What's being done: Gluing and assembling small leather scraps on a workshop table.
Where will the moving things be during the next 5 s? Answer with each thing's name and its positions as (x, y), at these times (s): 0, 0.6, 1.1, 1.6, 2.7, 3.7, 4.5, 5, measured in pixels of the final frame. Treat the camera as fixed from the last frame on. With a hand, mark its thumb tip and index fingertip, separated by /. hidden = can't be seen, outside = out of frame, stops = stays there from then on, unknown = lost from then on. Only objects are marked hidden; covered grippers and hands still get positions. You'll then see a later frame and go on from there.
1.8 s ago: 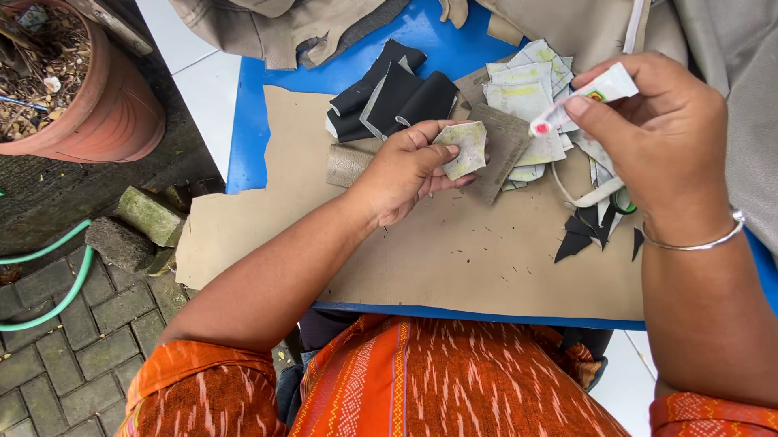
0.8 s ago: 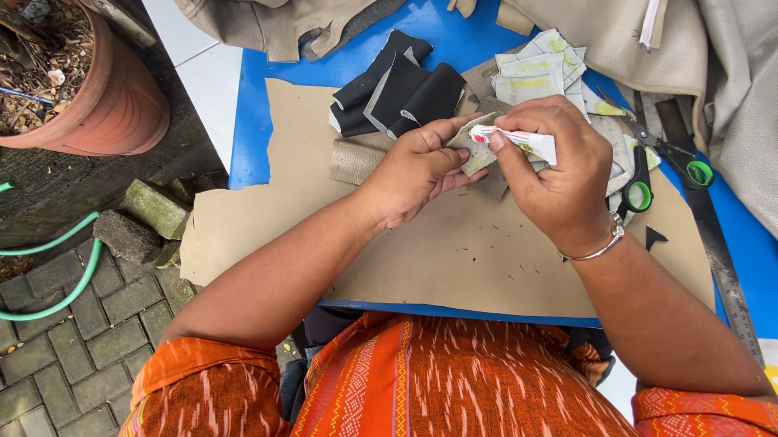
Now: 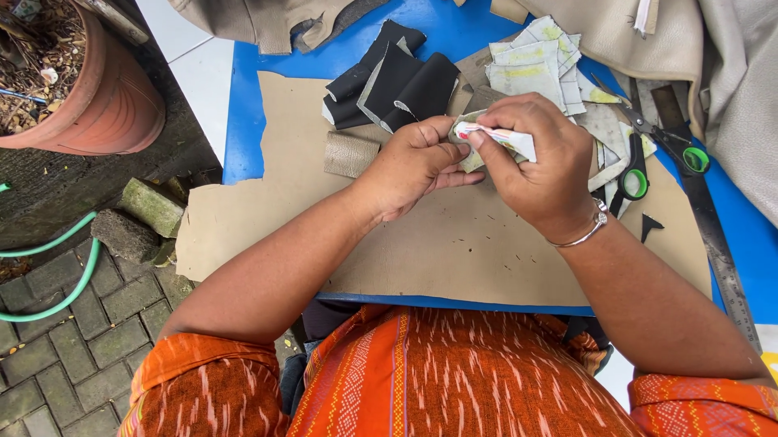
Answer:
white glue tube: (500, 140) (511, 133) (510, 130) (528, 118) (505, 133) (541, 115) (508, 139) (497, 153)
small grey leather scrap: (468, 142) (470, 140) (471, 142) (474, 139) (468, 144) (470, 135) (460, 118) (460, 118)
left hand: (466, 151)/(478, 137) (465, 148)/(481, 127) (464, 149)/(476, 123) (465, 152)/(479, 134) (464, 152)/(481, 132) (461, 148)/(474, 129) (454, 133)/(467, 113) (454, 132)/(469, 113)
right hand: (472, 128)/(488, 119) (480, 122)/(497, 112) (486, 113)/(498, 114) (499, 104)/(517, 100) (478, 122)/(492, 115) (512, 98)/(530, 93) (485, 128)/(496, 123) (471, 142)/(483, 137)

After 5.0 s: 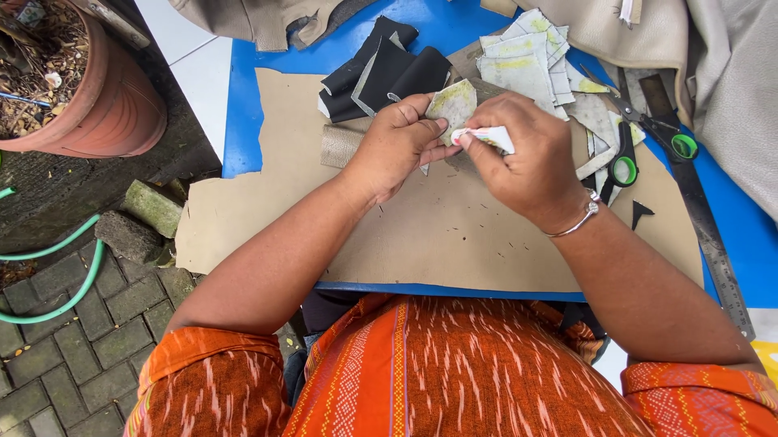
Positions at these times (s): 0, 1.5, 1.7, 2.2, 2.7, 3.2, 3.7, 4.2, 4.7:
white glue tube: (486, 138) hidden hidden hidden (566, 74) stops
small grey leather scrap: (452, 109) (459, 111) (459, 114) (458, 114) (459, 119) (461, 123) (464, 117) (464, 120) (429, 85)
left hand: (447, 123)/(461, 104) (467, 140)/(475, 113) (466, 137)/(478, 118) (458, 129)/(474, 111) (462, 133)/(465, 122) (464, 134)/(463, 121) (463, 128)/(462, 114) (464, 136)/(460, 128) (421, 87)/(427, 64)
right hand: (462, 130)/(474, 125) (486, 108)/(491, 102) (483, 113)/(488, 105) (481, 112)/(491, 105) (476, 123)/(494, 66) (475, 121)/(483, 84) (478, 121)/(488, 79) (475, 127)/(485, 87) (520, 161)/(485, 103)

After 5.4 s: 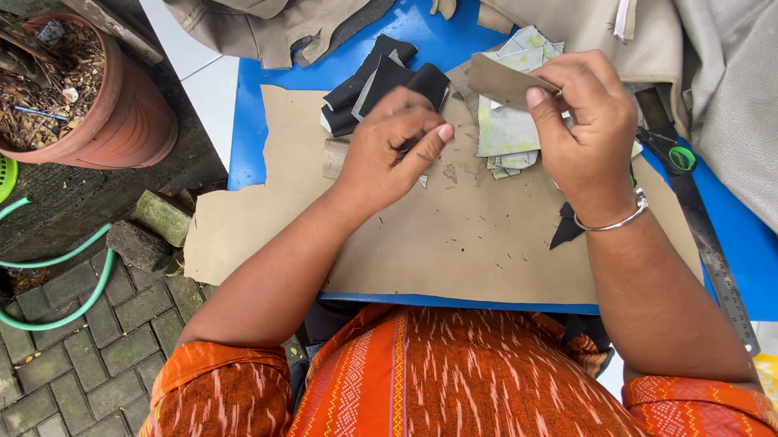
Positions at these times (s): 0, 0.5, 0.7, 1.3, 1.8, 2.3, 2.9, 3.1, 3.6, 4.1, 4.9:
tan textured leather piece: (508, 83) (455, 121) (457, 123) (462, 140) (458, 146) (461, 151) (451, 149) (457, 139) (463, 139) (461, 133) (458, 129)
left hand: (448, 129)/(447, 134) (460, 138)/(455, 90) (460, 131)/(457, 100) (454, 149)/(456, 122) (451, 152)/(454, 124) (458, 153)/(457, 121) (443, 138)/(463, 127) (448, 149)/(450, 112) (448, 139)/(454, 123) (453, 154)/(457, 122) (450, 150)/(450, 111)
right hand: (536, 87)/(531, 77) (479, 125)/(482, 106) (483, 121)/(493, 98) (481, 139)/(478, 113) (476, 145)/(473, 118) (477, 140)/(473, 124) (480, 131)/(479, 132) (497, 116)/(491, 110) (478, 136)/(482, 95) (487, 125)/(496, 76) (488, 132)/(511, 67)

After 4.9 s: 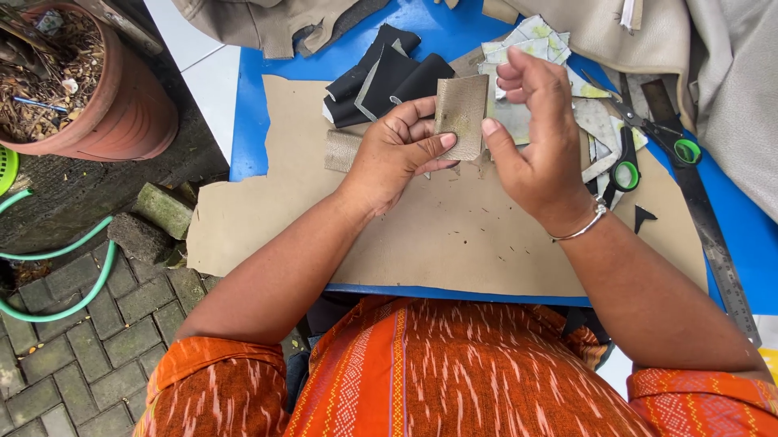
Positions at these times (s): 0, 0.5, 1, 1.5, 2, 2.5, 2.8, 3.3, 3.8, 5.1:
white glue tube: (536, 80) (536, 80) (525, 81) (573, 81) (612, 88) stops
tan textured leather piece: (461, 118) (455, 115) (418, 91) (395, 94) (371, 97) stops
black leather piece with white backing: (508, 103) (508, 103) (508, 103) (508, 103) (511, 80) (451, 116) (458, 125) (462, 139) (462, 136) (462, 123)
left hand: (451, 140)/(452, 100) (450, 135)/(452, 105) (405, 91)/(391, 37) (427, 106)/(430, 69) (461, 154)/(474, 130) (457, 138)/(443, 88) (460, 137)/(451, 99) (456, 143)/(456, 126) (452, 141)/(449, 126) (455, 139)/(439, 92)
right hand: (490, 120)/(515, 54) (469, 131)/(473, 100) (542, 82)/(533, 49) (590, 80)/(587, 22) (522, 117)/(517, 109) (466, 145)/(464, 114) (478, 129)/(478, 112) (483, 122)/(482, 117) (478, 136)/(481, 103) (462, 141)/(469, 93)

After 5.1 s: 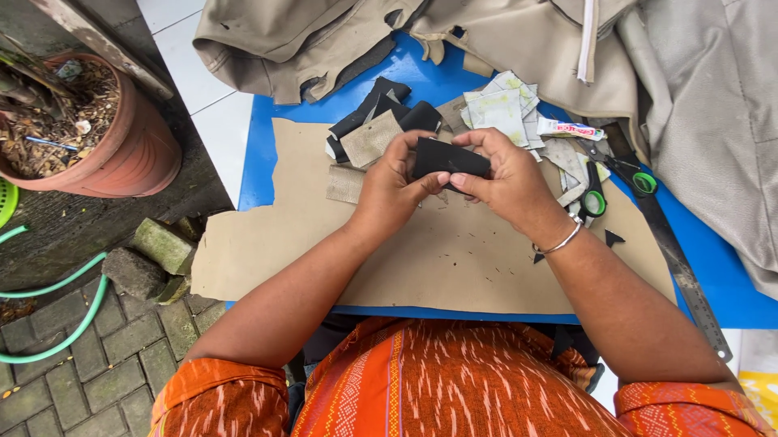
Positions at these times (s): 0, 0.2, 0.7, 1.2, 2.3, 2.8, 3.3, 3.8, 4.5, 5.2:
black leather piece with white backing: (451, 163) (416, 138) (376, 126) (337, 115) stops
black leather piece with white backing: (496, 115) (496, 115) (492, 112) (491, 123) (443, 161) (448, 165) (447, 168) (439, 172) stops
left hand: (445, 176)/(431, 137) (407, 139)/(391, 100) (422, 148)/(426, 114) (418, 171)/(416, 150) (434, 162)/(439, 137) (439, 164)/(442, 140) (443, 177)/(437, 145) (436, 202)/(442, 195) (431, 207)/(440, 197) (426, 189)/(433, 191)
right hand: (451, 178)/(456, 137) (496, 126)/(495, 101) (502, 138)/(499, 134) (503, 128)/(507, 130) (466, 158)/(465, 143) (470, 157)/(469, 150) (461, 161)/(458, 147) (449, 176)/(453, 140) (460, 198)/(461, 203) (477, 184)/(466, 193)

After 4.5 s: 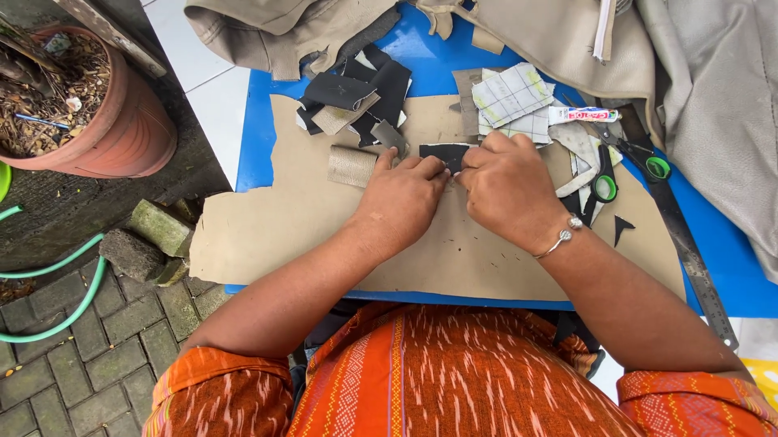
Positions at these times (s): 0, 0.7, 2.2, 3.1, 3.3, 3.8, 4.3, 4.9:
black leather piece with white backing: (446, 158) (446, 157) (456, 145) (454, 150) (454, 142) (462, 138) (458, 134) (455, 119)
left hand: (434, 189)/(444, 179) (429, 171)/(437, 173) (443, 149)/(434, 117) (450, 163)/(440, 155) (446, 156)/(436, 151) (454, 157)/(449, 148) (450, 154)/(444, 140) (439, 140)/(436, 128)
right hand: (465, 180)/(466, 185) (483, 166)/(471, 175) (485, 132)/(461, 134) (472, 129)/(465, 138) (453, 157)/(456, 112) (465, 144)/(466, 117) (498, 114)/(478, 99) (479, 129)/(475, 108)

